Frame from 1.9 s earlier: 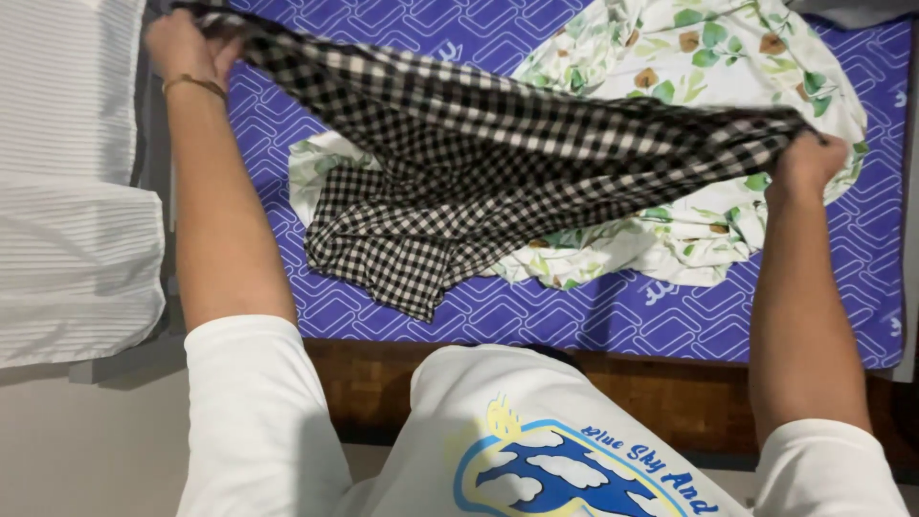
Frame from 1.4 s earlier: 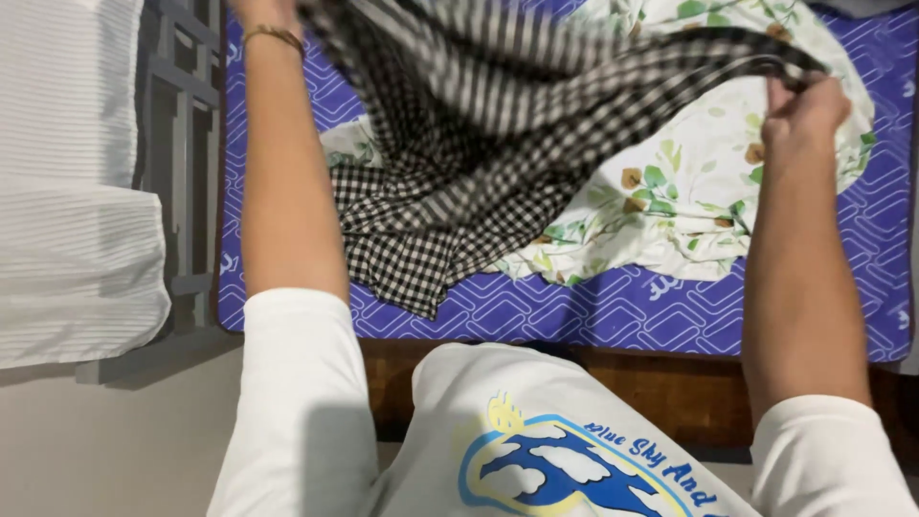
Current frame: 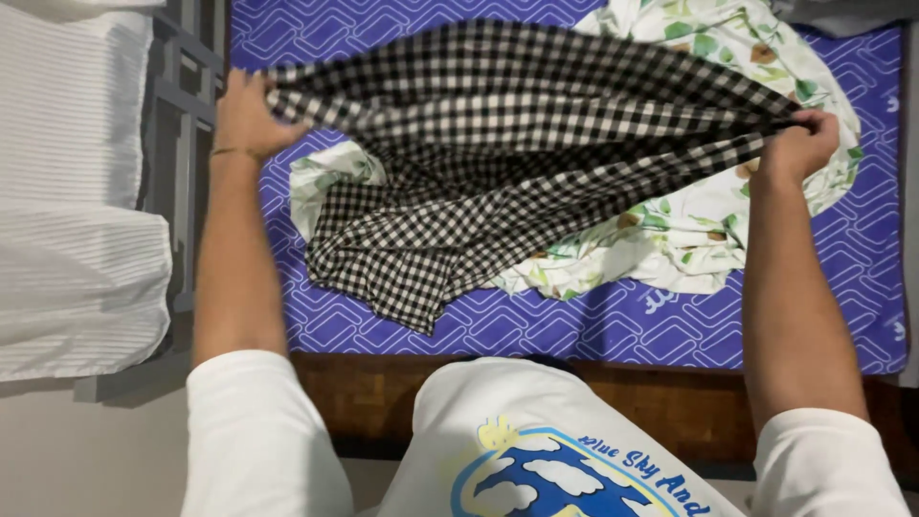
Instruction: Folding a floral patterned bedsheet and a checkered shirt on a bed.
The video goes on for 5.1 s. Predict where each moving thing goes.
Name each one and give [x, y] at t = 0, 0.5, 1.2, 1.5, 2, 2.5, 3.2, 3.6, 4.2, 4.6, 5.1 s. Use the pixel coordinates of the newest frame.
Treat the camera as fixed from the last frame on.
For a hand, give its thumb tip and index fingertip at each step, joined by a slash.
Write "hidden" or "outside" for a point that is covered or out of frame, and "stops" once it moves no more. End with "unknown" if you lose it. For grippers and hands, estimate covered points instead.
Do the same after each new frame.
black and white checkered garment: [474, 165] [463, 190] [453, 187] [443, 196] [445, 193] [431, 205] [405, 216] [407, 219] [397, 226] [394, 233] [431, 246]
left hand: [303, 117]/[273, 89] [225, 120]/[204, 114] [211, 100]/[191, 95] [201, 103]/[178, 109] [190, 93]/[172, 96] [372, 67]/[357, 78] [508, 123]/[501, 115] [521, 153]/[520, 145] [514, 188]/[511, 169] [491, 181]/[492, 167] [452, 213]/[466, 200]
right hand: [805, 131]/[804, 115] [815, 135]/[804, 116] [753, 128]/[770, 128] [773, 129]/[786, 132] [740, 124]/[773, 109] [605, 80]/[610, 89] [513, 123]/[526, 113] [526, 141]/[523, 145] [543, 169]/[525, 165] [543, 200]/[538, 189] [504, 157]/[527, 164]

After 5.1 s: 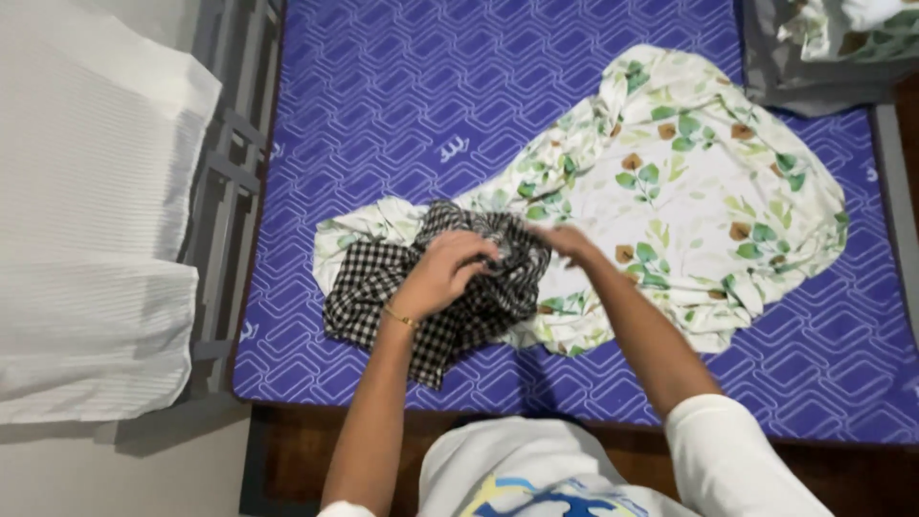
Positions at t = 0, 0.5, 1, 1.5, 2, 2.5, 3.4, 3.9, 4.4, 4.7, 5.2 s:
black and white checkered garment: [459, 304] [446, 301] [447, 296] [448, 288] [440, 290] [445, 285] [448, 283] [448, 289] [448, 284] [446, 286] [437, 287]
left hand: [482, 268]/[495, 257] [420, 292]/[436, 280] [402, 242]/[419, 228] [414, 216]/[429, 204] [372, 243]/[382, 230] [384, 232]/[393, 221] [394, 214]/[393, 212] [400, 224]/[405, 219] [402, 228]/[407, 220] [392, 232]/[392, 222] [369, 230]/[363, 223]
right hand: [529, 233]/[549, 241] [577, 236]/[580, 225] [539, 265]/[554, 253] [555, 272]/[558, 272] [580, 229]/[579, 219] [569, 244]/[564, 248] [553, 262]/[548, 245] [524, 279]/[528, 274] [514, 264]/[538, 256] [518, 253]/[523, 251] [536, 237]/[531, 226]

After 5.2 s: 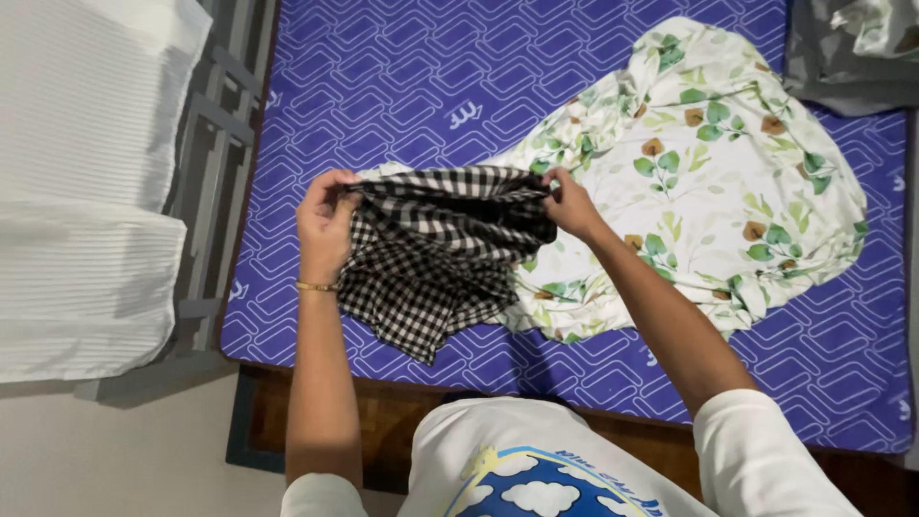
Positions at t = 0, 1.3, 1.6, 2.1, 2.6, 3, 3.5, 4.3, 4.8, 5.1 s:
left hand: [360, 190]/[353, 182] [331, 159]/[318, 150] [311, 149]/[299, 143] [321, 147]/[309, 140] [353, 147]/[342, 137] [357, 148]/[346, 138] [368, 150]/[358, 141] [396, 175]/[392, 167] [340, 153]/[329, 147] [337, 150]/[325, 143]
right hand: [543, 200]/[538, 188] [524, 254]/[518, 241] [520, 255]/[516, 245] [529, 253]/[519, 245] [510, 251]/[512, 238] [507, 247]/[520, 248] [501, 247]/[513, 255] [532, 217]/[545, 211] [560, 221]/[549, 218] [548, 234]/[549, 223]

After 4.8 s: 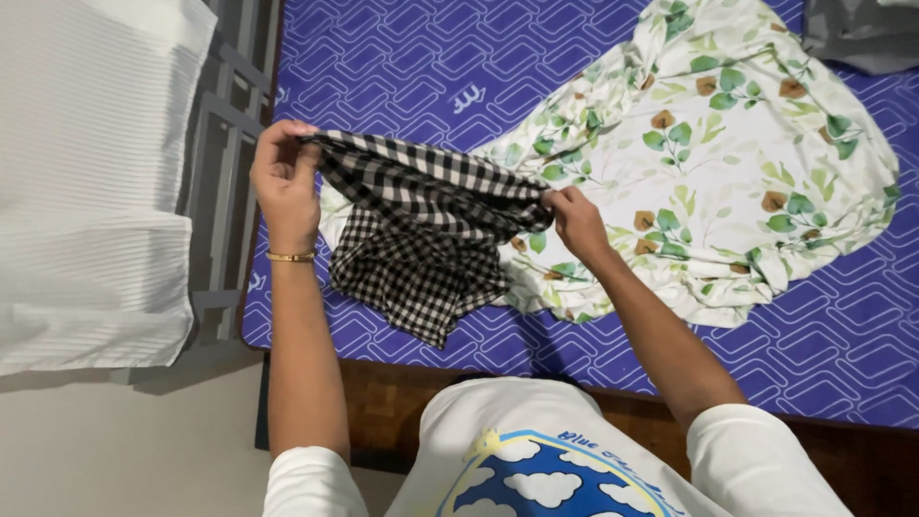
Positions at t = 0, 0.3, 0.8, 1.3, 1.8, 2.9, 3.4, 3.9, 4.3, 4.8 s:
black and white checkered garment: [424, 230] [421, 231] [419, 233] [420, 227] [439, 212] [446, 137] [444, 100] [441, 54] [440, 131] [472, 164]
left hand: [320, 141]/[308, 134] [317, 138]/[304, 131] [312, 140]/[298, 133] [297, 144]/[288, 135] [314, 124]/[307, 113] outside unknown
right hand: [553, 205]/[542, 201] [541, 218]/[542, 207] [546, 213]/[550, 207] [579, 183]/[587, 171] [625, 123]/[623, 124] outside unknown

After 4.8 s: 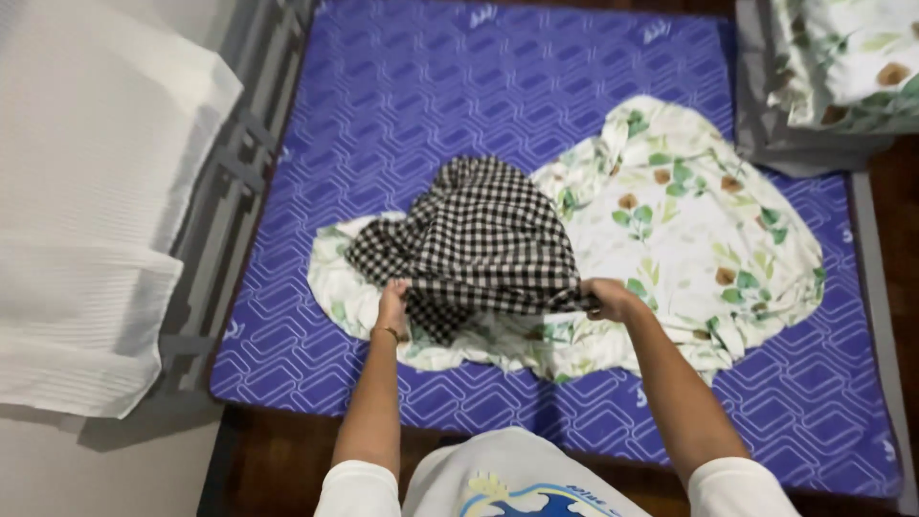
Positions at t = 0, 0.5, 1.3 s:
black and white checkered garment: [481, 244] [478, 299] [506, 191]
left hand: [405, 279]/[396, 274] [405, 363]/[408, 361] [375, 88]/[389, 81]
right hand: [580, 293]/[578, 292] [579, 393]/[585, 399] [639, 57]/[616, 53]

